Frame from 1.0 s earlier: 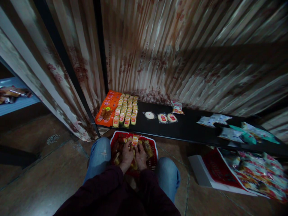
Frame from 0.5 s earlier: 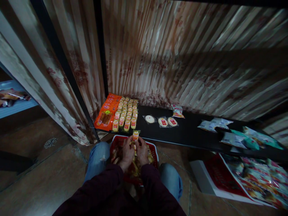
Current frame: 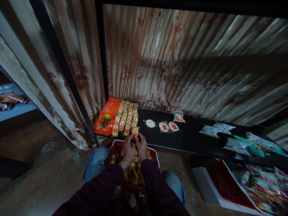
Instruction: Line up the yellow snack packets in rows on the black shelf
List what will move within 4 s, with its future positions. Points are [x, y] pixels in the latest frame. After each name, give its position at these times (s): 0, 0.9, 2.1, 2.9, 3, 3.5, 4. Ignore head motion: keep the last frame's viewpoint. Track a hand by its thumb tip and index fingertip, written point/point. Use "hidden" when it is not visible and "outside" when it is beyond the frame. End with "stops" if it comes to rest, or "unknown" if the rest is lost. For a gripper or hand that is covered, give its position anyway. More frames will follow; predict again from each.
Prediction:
left hand: [132, 144]/[134, 135] [132, 143]/[135, 133] [130, 141]/[134, 134] [131, 151]/[135, 143] [131, 155]/[135, 148] [129, 179]/[133, 170] unknown
right hand: [136, 136]/[137, 133] [135, 133]/[136, 130] [134, 132]/[136, 130] [137, 140]/[137, 138] [137, 146]/[136, 143] [133, 170]/[131, 170] [131, 172]/[130, 170]

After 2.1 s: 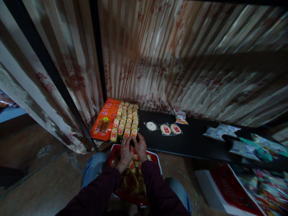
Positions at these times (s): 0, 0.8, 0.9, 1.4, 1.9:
left hand: [130, 147]/[133, 138] [131, 157]/[135, 148] [131, 162]/[135, 154] [129, 188]/[133, 177] unknown
right hand: [134, 137]/[136, 133] [137, 146]/[138, 142] [137, 152]/[136, 148] [133, 177]/[131, 176] [132, 179]/[130, 176]

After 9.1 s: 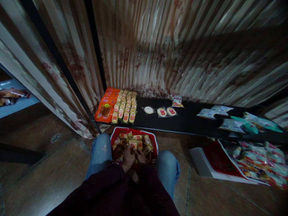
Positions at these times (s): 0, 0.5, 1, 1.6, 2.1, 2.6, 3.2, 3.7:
yellow snack packet: [133, 145] [133, 143] [134, 139] [137, 131] [132, 127] [133, 126] [141, 122] [149, 126]
left hand: [133, 151]/[133, 147] [131, 151]/[133, 146] [131, 148]/[133, 141] [134, 142]/[135, 134] [130, 138]/[131, 130] [131, 136]/[132, 128] [139, 133]/[139, 125] [146, 137]/[146, 129]
right hand: [134, 148]/[133, 146] [134, 147]/[133, 144] [135, 142]/[135, 140] [138, 135]/[137, 132] [133, 131]/[133, 127] [133, 129]/[134, 125] [141, 127]/[142, 123] [149, 131]/[148, 128]

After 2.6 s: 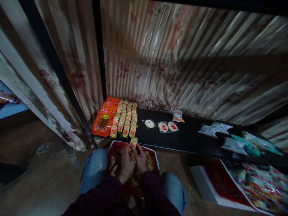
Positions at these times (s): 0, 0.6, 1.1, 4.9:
yellow snack packet: [134, 143] [142, 140] [149, 144] [138, 108]
left hand: [130, 154]/[132, 145] [140, 151]/[140, 142] [147, 157]/[148, 147] unknown
right hand: [133, 147]/[134, 141] [143, 144]/[142, 140] [151, 150]/[150, 146] [146, 113]/[144, 112]

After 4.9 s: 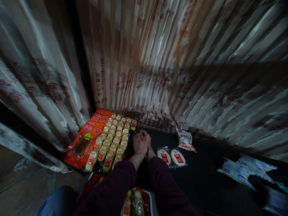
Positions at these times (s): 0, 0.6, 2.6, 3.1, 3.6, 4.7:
right hand: [140, 134]/[138, 132] [141, 163]/[138, 156] outside/[133, 210] outside outside/[138, 210] [136, 212]/[134, 209]

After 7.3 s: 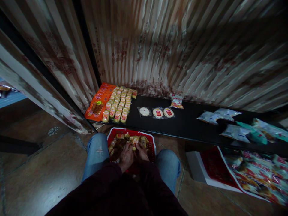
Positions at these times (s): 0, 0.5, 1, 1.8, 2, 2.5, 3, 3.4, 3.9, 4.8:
yellow snack packet: [135, 144] [137, 139] [137, 134] [136, 123] [135, 121] [134, 116] [135, 114] [134, 111] [134, 110] [136, 104]
left hand: [130, 152]/[135, 146] [132, 146]/[135, 144] [132, 141]/[136, 139] [132, 133]/[135, 125] [132, 130]/[135, 122] [133, 125]/[134, 117] [134, 122]/[133, 116] [134, 119]/[134, 115] [135, 117]/[135, 113] [137, 110]/[136, 107]
right hand: [136, 144]/[136, 142] [138, 142]/[138, 138] [139, 138]/[140, 134] [137, 127]/[138, 124] [136, 124]/[138, 122] [135, 120]/[137, 117] [136, 117]/[137, 114] [136, 115]/[137, 111] [136, 113]/[138, 107] [137, 108]/[137, 105]

